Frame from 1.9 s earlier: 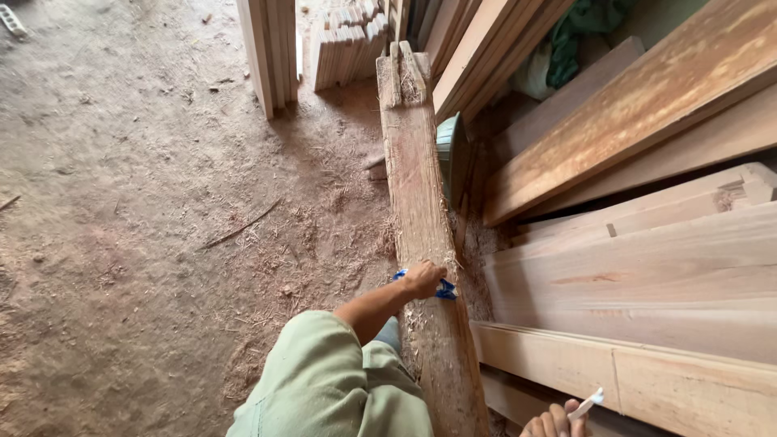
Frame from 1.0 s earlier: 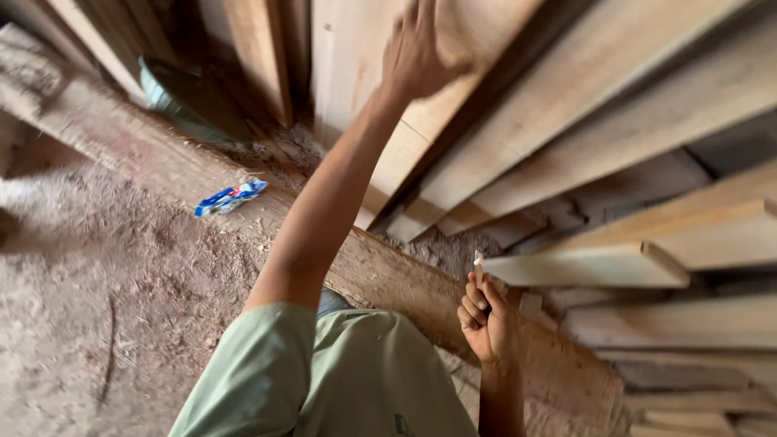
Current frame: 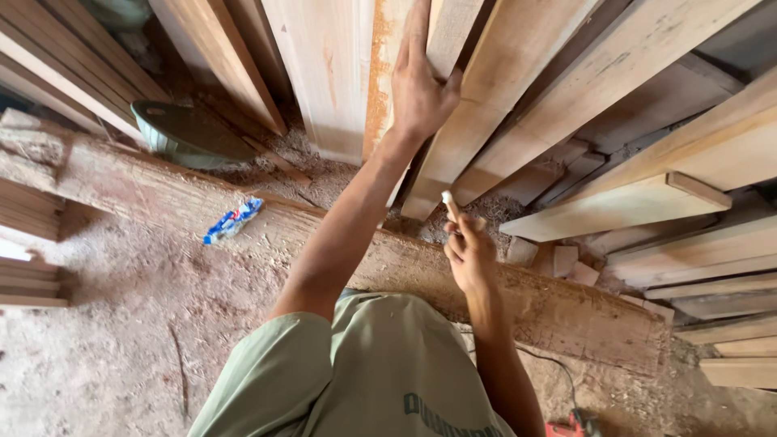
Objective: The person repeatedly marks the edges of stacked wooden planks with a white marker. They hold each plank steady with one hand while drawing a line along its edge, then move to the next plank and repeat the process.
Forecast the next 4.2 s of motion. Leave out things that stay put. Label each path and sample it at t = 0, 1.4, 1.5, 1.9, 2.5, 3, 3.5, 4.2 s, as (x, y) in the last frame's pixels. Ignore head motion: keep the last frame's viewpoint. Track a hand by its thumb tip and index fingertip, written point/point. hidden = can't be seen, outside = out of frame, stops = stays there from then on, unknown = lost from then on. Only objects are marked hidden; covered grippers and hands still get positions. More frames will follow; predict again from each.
small white-tipped marking stick: (450, 208) (409, 184) (410, 185) (414, 193) (416, 191) (410, 183) (423, 195) (417, 189)
pale plank with orange stain: (395, 85) (415, 98) (412, 99) (420, 97) (417, 97) (420, 88) (424, 80) (434, 74)
left hand: (448, 67)/outside (498, 97)/(487, 19) (500, 97)/(489, 25) (510, 89)/(485, 20) (501, 92)/(486, 19) (502, 96)/(485, 16) (503, 99)/(489, 8) (504, 98)/outside
right hand: (467, 221)/(456, 220) (395, 184)/(410, 181) (397, 184)/(409, 178) (406, 198)/(411, 192) (402, 205)/(416, 193) (397, 179)/(409, 177) (410, 199)/(426, 189) (405, 205)/(414, 191)

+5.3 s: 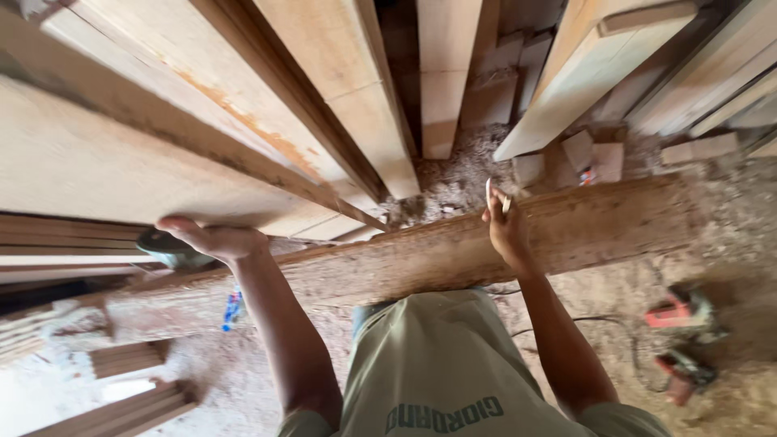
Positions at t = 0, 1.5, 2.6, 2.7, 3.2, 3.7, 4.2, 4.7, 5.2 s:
small white-tipped marking stick: (489, 194) (608, 183) (346, 219) (327, 238) (279, 279) (261, 312) (284, 308) (299, 307) (311, 298)
blue and white plastic packet: (232, 311) (232, 311) (232, 311) (293, 275) (336, 286) (329, 296) (324, 302) (327, 297) (321, 292)
pale plank with orange stain: (146, 164) (239, 193) stops
left hand: (161, 228)/(152, 194) outside (282, 290)/(249, 291) (284, 286)/(251, 283) (304, 307)/(294, 293) (286, 314)/(283, 297) (276, 316)/(274, 295) (284, 310)/(281, 289) (278, 309)/(273, 283)
right hand: (494, 197)/(491, 186) (612, 174)/(605, 187) (349, 211)/(349, 213) (336, 228)/(336, 231) (286, 267)/(288, 269) (279, 299)/(262, 299) (306, 305)/(286, 301) (319, 303)/(295, 300) (323, 287)/(319, 297)

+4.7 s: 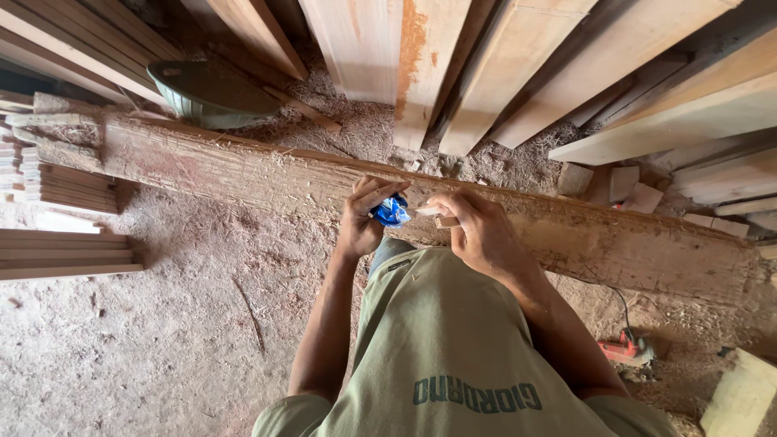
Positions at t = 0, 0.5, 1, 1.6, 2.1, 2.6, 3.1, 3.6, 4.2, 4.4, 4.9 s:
small white-tipped marking stick: (431, 211) (437, 207) (477, 188) (545, 184) (598, 165) (617, 156) (649, 88) (591, 46) (599, 45) (598, 50) (600, 44)
blue and white plastic packet: (390, 211) (392, 205) (340, 196) (319, 198) stops
long yellowish wooden plank: (510, 70) (510, 70) (510, 70) (510, 70) (510, 70) (510, 70) (510, 70) outside outside outside outside
left hand: (389, 206)/(406, 183) (392, 202)/(409, 173) (339, 200)/(348, 179) (464, 166)/(468, 156) (599, 187)/(607, 192) (622, 177)/(624, 182) outside outside outside outside outside
right hand: (453, 217)/(435, 202) (460, 202)/(444, 210) (510, 199)/(491, 189) (567, 210)/(554, 193) (603, 204)/(597, 184) (621, 186)/(591, 198) (646, 107)/(628, 97) (590, 60)/(573, 56) (604, 59)/(592, 48) (605, 70)/(593, 58) (611, 54)/(598, 49)

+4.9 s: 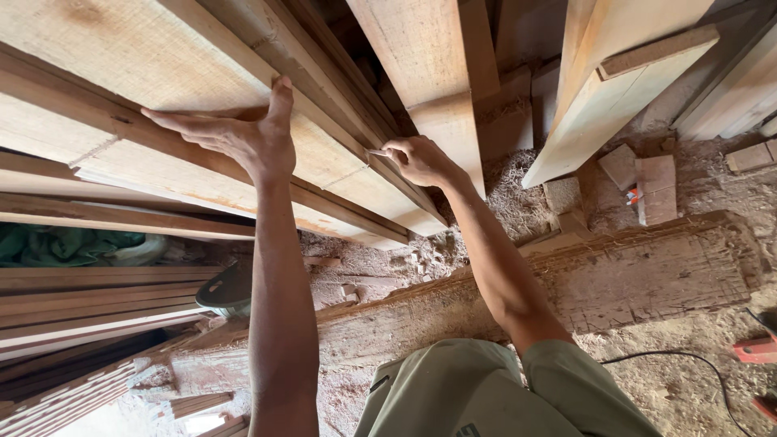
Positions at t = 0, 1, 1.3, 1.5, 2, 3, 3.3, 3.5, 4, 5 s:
small white-tipped marking stick: (380, 152) (403, 176) (428, 217) (461, 236) (425, 241) (379, 238) (386, 231) (378, 238) (378, 241) (539, 298)
long yellowish wooden plank: (200, 83) (216, 83) (274, 124) (269, 133) (256, 176) (205, 199) (210, 188) (207, 187) (205, 193) (241, 244)
left hand: (283, 84)/(158, 122) (292, 78)/(163, 110) (273, 90)/(149, 95) (300, 157)/(229, 142) (231, 144)/(98, 155) (235, 179)/(106, 245) (231, 178)/(100, 228) (234, 187)/(100, 230) (235, 190)/(103, 227) (217, 281)/(216, 276)
right hand: (394, 154)/(386, 153) (417, 171)/(412, 178) (448, 218)/(437, 225) (480, 247)/(456, 246) (440, 245)/(424, 247) (375, 247)/(370, 228) (396, 248)/(390, 231) (382, 257)/(375, 238) (386, 254)/(376, 237) (546, 311)/(539, 297)

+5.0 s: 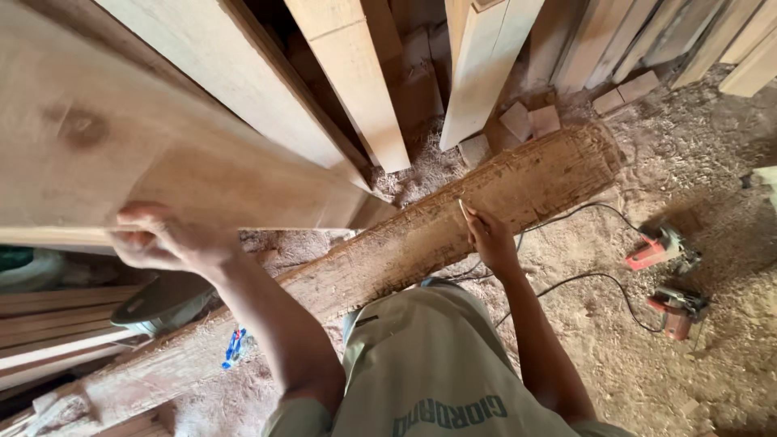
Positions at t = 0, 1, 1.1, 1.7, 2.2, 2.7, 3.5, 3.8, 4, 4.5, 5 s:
small white-tipped marking stick: (465, 211) (489, 210) (493, 212) (435, 161) (280, 256) (231, 305) (191, 340) (196, 339) (199, 338) (225, 322) (233, 326)
blue and white plastic packet: (234, 348) (234, 348) (234, 348) (234, 348) (234, 348) (229, 335) (197, 346) (193, 348) (184, 349) (158, 351) (151, 351)
long yellowish wooden plank: (158, 158) outside outside outside stops
left hand: (134, 192)/(131, 191) outside outside (361, 252)/(363, 246) (274, 319)/(246, 311) (244, 329)/(239, 317) (225, 330)/(220, 319) (225, 331)/(215, 321) (223, 330)/(213, 320) (201, 323)/(194, 317) (201, 316)/(194, 313)
right hand: (472, 219)/(465, 213) (498, 223)/(492, 226) (499, 220)/(493, 221) (440, 170)/(438, 170) (288, 248)/(292, 251) (237, 295)/(244, 296) (203, 338)/(203, 333) (202, 339)/(206, 332) (202, 335)/(208, 333) (225, 322)/(241, 334) (247, 311)/(242, 324)

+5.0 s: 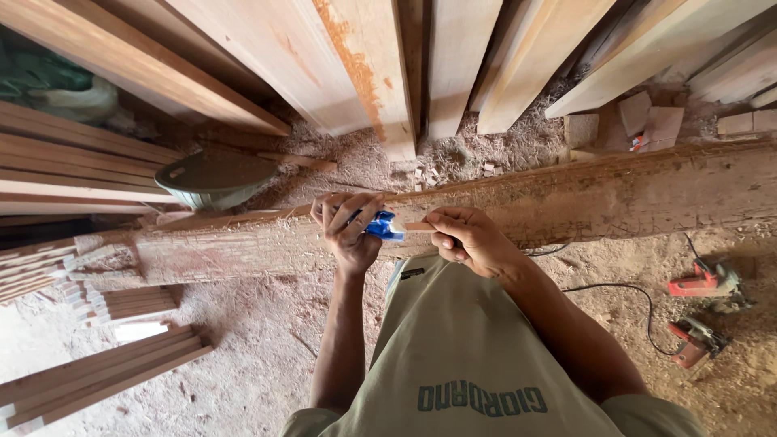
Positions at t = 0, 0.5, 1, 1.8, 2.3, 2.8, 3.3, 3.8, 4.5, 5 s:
small white-tipped marking stick: (416, 227) (507, 154) (645, 86) outside outside outside outside (644, 50) (719, 62) (683, 61)
blue and white plastic packet: (381, 226) (394, 239) (544, 195) (544, 195) (544, 195) hidden hidden hidden hidden hidden
long greyish-white wooden plank: (459, 63) (459, 63) (459, 63) outside outside outside outside outside outside outside
left hand: (388, 205)/(384, 200) (383, 248)/(389, 226) outside outside outside outside outside outside (529, 41)/(464, 34) outside
right hand: (438, 216)/(426, 228) (533, 161)/(523, 167) (667, 97)/(648, 109) (702, 9)/outside (662, 16)/outside (679, 10)/outside (664, 21)/outside (689, 55)/(656, 56) (754, 75)/(711, 62) (713, 83)/(678, 67)

